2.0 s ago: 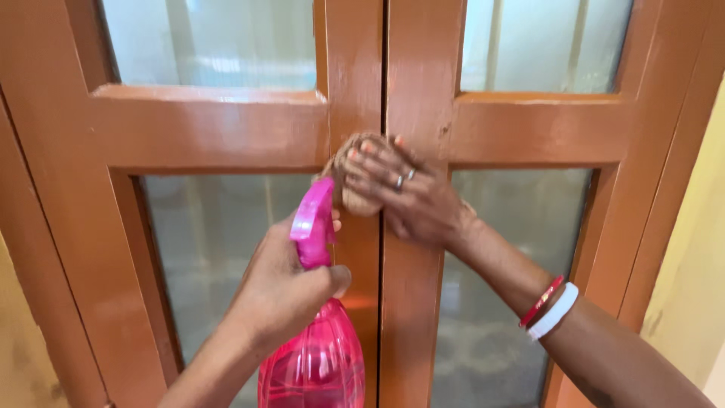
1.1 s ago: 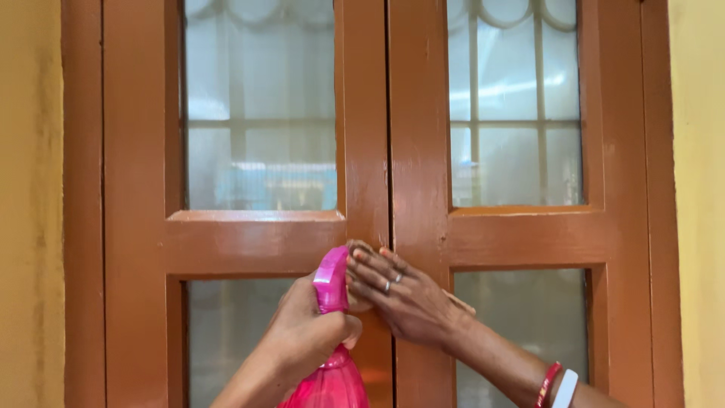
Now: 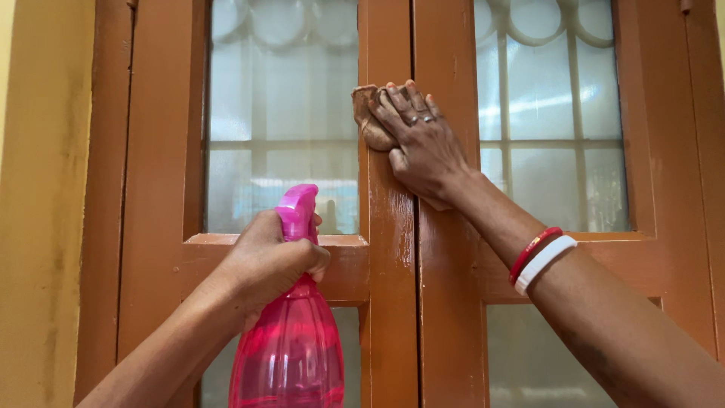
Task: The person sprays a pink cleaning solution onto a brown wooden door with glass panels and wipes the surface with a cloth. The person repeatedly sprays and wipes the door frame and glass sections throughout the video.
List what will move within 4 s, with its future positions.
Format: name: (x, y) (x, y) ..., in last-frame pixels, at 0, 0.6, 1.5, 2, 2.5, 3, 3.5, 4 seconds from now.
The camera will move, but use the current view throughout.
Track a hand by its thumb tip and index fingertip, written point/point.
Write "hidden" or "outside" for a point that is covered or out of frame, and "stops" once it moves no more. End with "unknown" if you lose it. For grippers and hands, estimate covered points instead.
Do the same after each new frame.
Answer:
pink spray bottle: (290, 320) (305, 307) (301, 293) (309, 303) (296, 314) (295, 311) (286, 297) (308, 316)
brown cleaning cloth: (387, 125) (386, 235) (417, 173) (408, 206) (402, 173) (401, 213) (381, 149) (389, 291)
left hand: (321, 262)/(323, 239) (331, 249)/(331, 231) (331, 236)/(332, 208) (339, 251)/(346, 218) (326, 260)/(332, 243) (324, 252)/(331, 216) (315, 245)/(319, 213) (335, 259)/(338, 236)
right hand: (403, 153)/(380, 100) (403, 263)/(361, 226) (432, 202)/(407, 166) (431, 242)/(401, 200) (428, 201)/(390, 159) (428, 239)/(384, 211) (399, 183)/(362, 141) (413, 318)/(360, 282)

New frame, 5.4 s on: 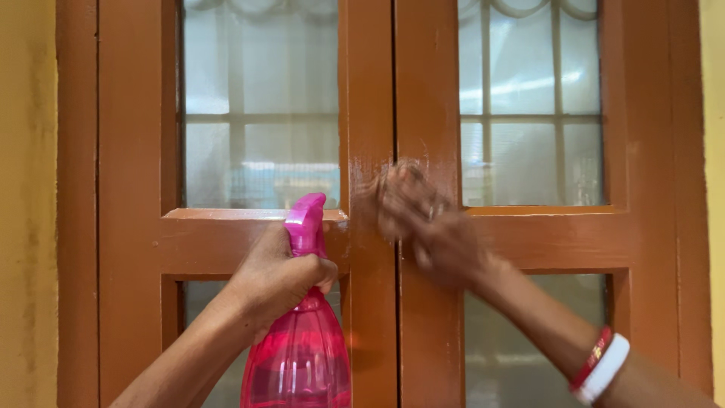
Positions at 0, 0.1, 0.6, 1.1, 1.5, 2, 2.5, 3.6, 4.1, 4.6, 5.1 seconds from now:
pink spray bottle: (299, 329) (297, 331) (294, 342) (289, 351) (292, 357) (301, 362) (307, 388) outside outside outside outside
brown cleaning cloth: (394, 204) (398, 177) (395, 312) (385, 213) (365, 258) (375, 297) (391, 271) (409, 334) (411, 355) (418, 359) (404, 395)
left hand: (324, 278)/(321, 264) (322, 280)/(323, 268) (319, 291)/(323, 263) (314, 294)/(314, 279) (316, 305)/(316, 300) (328, 306)/(324, 299) (336, 330)/(338, 295) (339, 380)/(332, 332) (339, 389)/(335, 341) outside/(343, 356) outside/(327, 366)
right hand: (423, 230)/(383, 193) (409, 209)/(387, 161) (410, 341)/(380, 296) (404, 241)/(373, 208) (374, 300)/(340, 258) (390, 321)/(351, 293) (407, 314)/(373, 269) (425, 375)/(389, 338) (426, 384)/(395, 361) (418, 389)/(408, 374) outside/(386, 396)

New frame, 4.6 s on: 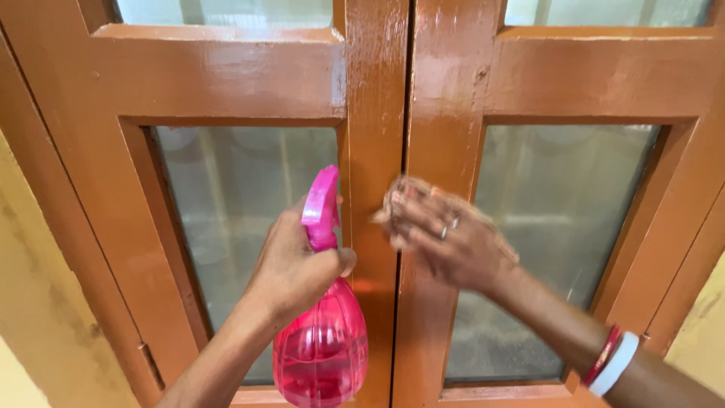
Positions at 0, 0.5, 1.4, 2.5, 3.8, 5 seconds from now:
pink spray bottle: (321, 301) (304, 309) (302, 331) (341, 336) (302, 360) outside
brown cleaning cloth: (421, 215) (404, 247) (398, 318) (412, 226) (403, 198) (397, 228)
left hand: (344, 258)/(341, 209) (329, 259)/(323, 218) (318, 285)/(314, 230) (363, 290)/(355, 237) (314, 315)/(302, 262) (329, 365)/(309, 313)
right hand: (419, 242)/(410, 229) (426, 269)/(386, 248) (393, 342)/(358, 324) (422, 252)/(393, 231) (418, 230)/(383, 199) (409, 255)/(376, 232)

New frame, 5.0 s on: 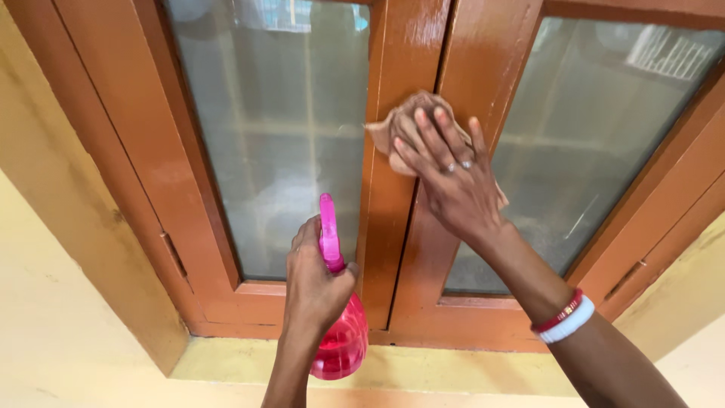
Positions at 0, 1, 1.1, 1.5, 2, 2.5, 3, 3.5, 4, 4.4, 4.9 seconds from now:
pink spray bottle: (338, 301) (351, 303) (354, 303) (361, 300) (363, 310) (373, 316) (365, 319) (369, 312) (361, 308) (366, 306) (373, 304)
brown cleaning cloth: (421, 138) (412, 176) (417, 167) (402, 255) (410, 246) (406, 238) (398, 291) (394, 225) (405, 312) (408, 201) (410, 267)
left hand: (344, 262)/(326, 216) (359, 264)/(336, 218) (361, 266)/(341, 221) (367, 261)/(348, 221) (368, 272)/(344, 230) (376, 281)/(355, 239) (373, 279)/(350, 239) (377, 280)/(360, 234) (368, 275)/(352, 231) (377, 275)/(358, 228) (387, 269)/(370, 232)
right hand: (429, 169)/(400, 140) (424, 209)/(393, 185) (423, 202)/(396, 171) (408, 276)/(378, 257) (408, 270)/(383, 252) (406, 264)/(380, 241) (398, 313)/(370, 298) (393, 250)/(366, 225) (392, 334)/(368, 313) (420, 226)/(397, 200) (406, 288)/(382, 271)

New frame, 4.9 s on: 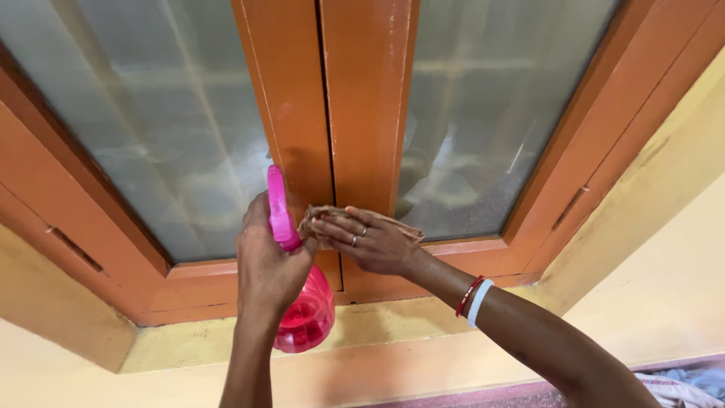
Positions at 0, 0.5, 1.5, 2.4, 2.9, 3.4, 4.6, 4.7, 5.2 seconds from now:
pink spray bottle: (296, 273) (291, 272) (267, 271) (275, 265) (280, 260) (271, 268) (261, 288) (260, 292) (267, 292)
brown cleaning cloth: (349, 226) (323, 100) (301, 61) (319, 70) (320, 126) (338, 190) (337, 221) (329, 179) (327, 210)
left hand: (307, 233)/(283, 196) (301, 236)/(274, 183) (277, 233)/(252, 173) (286, 229)/(260, 169) (293, 227)/(268, 172) (281, 232)/(255, 174) (271, 246)/(244, 201) (275, 252)/(247, 205) (275, 256)/(251, 208)
right hand: (348, 247)/(318, 234) (351, 136)/(309, 108) (333, 102)/(278, 63) (346, 105)/(296, 84) (336, 152)/(301, 131) (339, 217)/(304, 202) (338, 243)/(304, 232) (339, 205)/(302, 192) (332, 231)/(297, 213)

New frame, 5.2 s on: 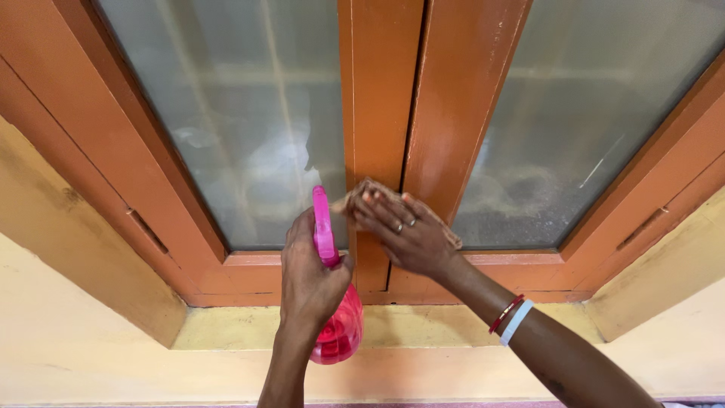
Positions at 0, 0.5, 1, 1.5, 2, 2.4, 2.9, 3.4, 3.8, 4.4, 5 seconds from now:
brown cleaning cloth: (385, 211) (393, 249) (386, 183) (395, 277) (384, 177) (389, 270) (391, 159) (390, 245) (387, 182) (387, 256) (390, 136)
left hand: (341, 254)/(321, 205) (344, 246)/(311, 200) (346, 252)/(329, 206) (337, 255)/(313, 209) (342, 251)/(324, 205) (338, 247)/(321, 200) (346, 249)/(327, 202) (342, 247)/(317, 205) (332, 255)/(309, 207) (344, 255)/(319, 212) (351, 268)/(337, 221)
right hand: (387, 231)/(357, 211) (397, 270)/(360, 252) (384, 220)/(361, 187) (388, 296)/(360, 279) (388, 205)/(357, 180) (382, 291)/(355, 275) (406, 190)/(371, 165) (394, 268)/(359, 249) (406, 199)/(361, 179) (388, 285)/(356, 265) (402, 166)/(374, 134)

